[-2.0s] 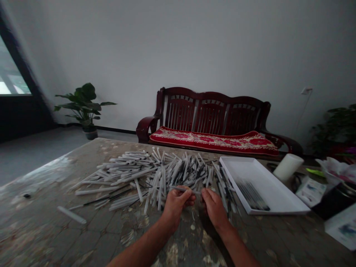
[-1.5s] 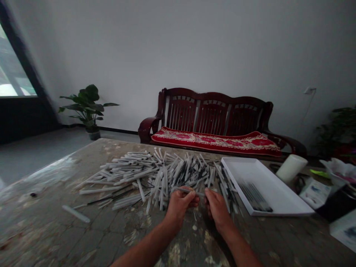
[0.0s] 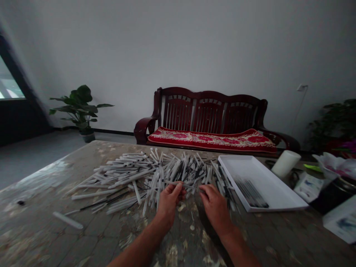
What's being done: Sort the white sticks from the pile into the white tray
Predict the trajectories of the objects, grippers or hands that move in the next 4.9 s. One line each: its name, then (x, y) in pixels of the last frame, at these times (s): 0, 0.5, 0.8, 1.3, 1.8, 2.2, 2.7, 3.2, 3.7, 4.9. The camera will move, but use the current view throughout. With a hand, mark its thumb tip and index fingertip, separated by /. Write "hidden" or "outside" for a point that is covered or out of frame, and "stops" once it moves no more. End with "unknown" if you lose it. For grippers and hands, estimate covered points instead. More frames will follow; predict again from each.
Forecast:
translucent white pen barrel: (177, 184) (180, 185) (182, 186) (182, 188) (184, 190) (184, 189) (205, 221) (260, 185) (258, 191) hidden
left hand: (184, 183)/(182, 185) (185, 184)/(184, 186) (186, 185)/(185, 186) (188, 186)/(187, 187) (191, 189)/(189, 190) (185, 191)/(187, 189) (190, 207)/(204, 202) (194, 206)/(201, 203) (192, 205)/(199, 203) (182, 201)/(185, 196)
right hand: (203, 192)/(197, 189) (201, 192)/(197, 190) (201, 192)/(196, 190) (200, 194)/(195, 191) (198, 199)/(196, 197) (199, 194)/(198, 201) (200, 208)/(198, 214) (264, 189)/(263, 189) (263, 190)/(258, 189) (200, 192)/(198, 190)

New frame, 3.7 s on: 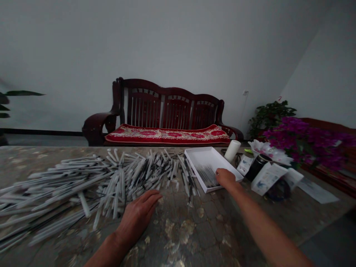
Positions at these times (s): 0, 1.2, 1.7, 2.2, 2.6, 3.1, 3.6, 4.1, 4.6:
thin black pen refill: hidden hidden hidden hidden hidden hidden (156, 187) (165, 182) (169, 177)
left hand: (154, 202)/(162, 197) (145, 200)/(149, 195) (146, 197)/(149, 192) (149, 192)/(152, 189) (143, 190)/(146, 188) (142, 194)/(147, 191) (143, 194)/(147, 190) (131, 187)/(132, 186) (126, 185)/(118, 187)
right hand: (216, 174)/(213, 174) (164, 187)/(163, 186) (162, 190)/(161, 190) (157, 192)/(154, 192) (159, 185)/(153, 185) (161, 187)/(158, 187) (166, 185)/(163, 186) (170, 183)/(167, 185) (168, 176)/(169, 177)

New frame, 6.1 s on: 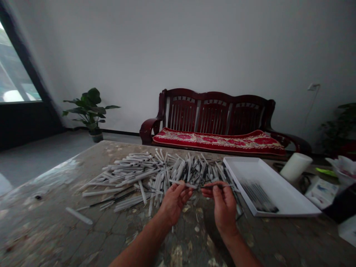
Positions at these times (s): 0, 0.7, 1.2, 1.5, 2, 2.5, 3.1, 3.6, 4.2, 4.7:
translucent white pen barrel: (183, 184) (186, 183) (175, 177) (175, 178) (173, 176) (173, 177) (176, 180) (182, 184) stops
thin black pen refill: (208, 187) (198, 183) hidden hidden hidden hidden hidden hidden hidden hidden
left hand: (185, 183)/(183, 184) (187, 184)/(186, 184) (176, 179)/(175, 176) (177, 179)/(175, 178) (175, 175)/(172, 175) (175, 176)/(172, 176) (180, 179)/(178, 180) (186, 183)/(184, 183) stops
right hand: (216, 185)/(212, 185) (204, 189)/(202, 182) (208, 192)/(204, 190) (203, 192)/(198, 189) (193, 193)/(188, 191) (190, 187)/(186, 191) (196, 189)/(196, 188) (200, 187)/(202, 186) stops

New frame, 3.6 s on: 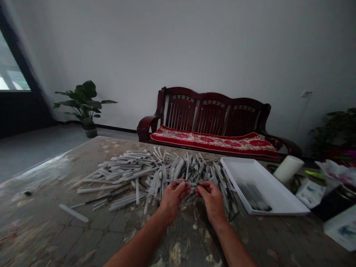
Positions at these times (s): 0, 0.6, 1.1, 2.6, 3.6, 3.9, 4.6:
translucent white pen barrel: (181, 182) (183, 183) (183, 184) (189, 184) (190, 183) (188, 182) (180, 180)
left hand: (185, 182)/(183, 182) (186, 183)/(184, 182) (188, 182)/(184, 182) (193, 183)/(189, 184) (195, 183)/(191, 183) (194, 184)/(195, 186) (185, 179)/(182, 180)
right hand: (199, 186)/(201, 185) (199, 186)/(201, 186) (199, 188)/(200, 186) (204, 184)/(202, 195) (203, 182)/(201, 195) (208, 181)/(205, 189) (198, 202)/(196, 200)

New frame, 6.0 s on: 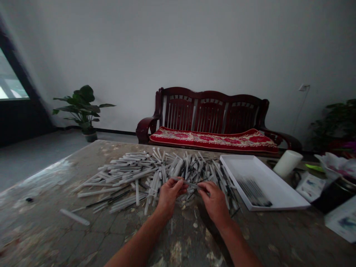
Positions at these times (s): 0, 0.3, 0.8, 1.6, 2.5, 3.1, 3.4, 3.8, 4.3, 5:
translucent white pen barrel: (183, 182) (184, 184) (190, 181) (235, 190) (257, 185) hidden hidden hidden hidden hidden
translucent white pen barrel: hidden hidden hidden hidden hidden (216, 179) (210, 190) (195, 189) (177, 181) (176, 181)
thin black pen refill: hidden hidden hidden (206, 203) (200, 203) (199, 200) (198, 205) (193, 222) stops
thin black pen refill: hidden hidden hidden hidden hidden hidden hidden hidden (213, 178) (202, 184)
left hand: (185, 180)/(182, 180) (187, 181)/(184, 181) (189, 181)/(185, 181) (198, 196)/(194, 194) (195, 201)/(197, 205) (193, 199)/(198, 200) (192, 198)/(198, 188) (193, 194)/(197, 191) (180, 177)/(179, 180) (180, 178)/(180, 180)
right hand: (201, 190)/(197, 186) (201, 190)/(195, 188) (197, 189)/(197, 181) (241, 178)/(237, 179) (257, 181)/(252, 180) (219, 183)/(217, 177) (212, 195)/(211, 188) (210, 185)/(210, 183) (221, 183)/(217, 183) (215, 187)/(211, 187)

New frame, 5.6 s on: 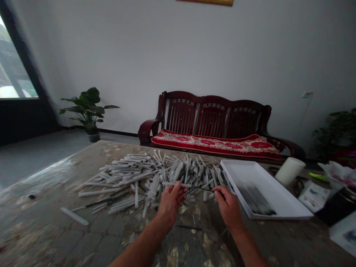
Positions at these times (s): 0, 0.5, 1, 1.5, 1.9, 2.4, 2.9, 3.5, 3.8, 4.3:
translucent white pen barrel: (176, 185) (187, 190) (185, 186) (173, 179) (174, 182) (182, 187) (183, 188) (185, 188) stops
thin black pen refill: (202, 189) (196, 193) hidden hidden hidden hidden hidden hidden hidden hidden
left hand: (181, 182)/(181, 184) (191, 187)/(190, 189) (186, 185)/(186, 186) (175, 178)/(175, 178) (177, 180)/(177, 180) (187, 185)/(186, 187) (188, 186)/(186, 187) stops
right hand: (216, 191)/(212, 192) (203, 195)/(198, 188) (207, 192)/(201, 185) (191, 204)/(185, 202) (225, 195)/(221, 193) (229, 200)/(227, 199) (210, 191)/(208, 189) (202, 191)/(202, 190) stops

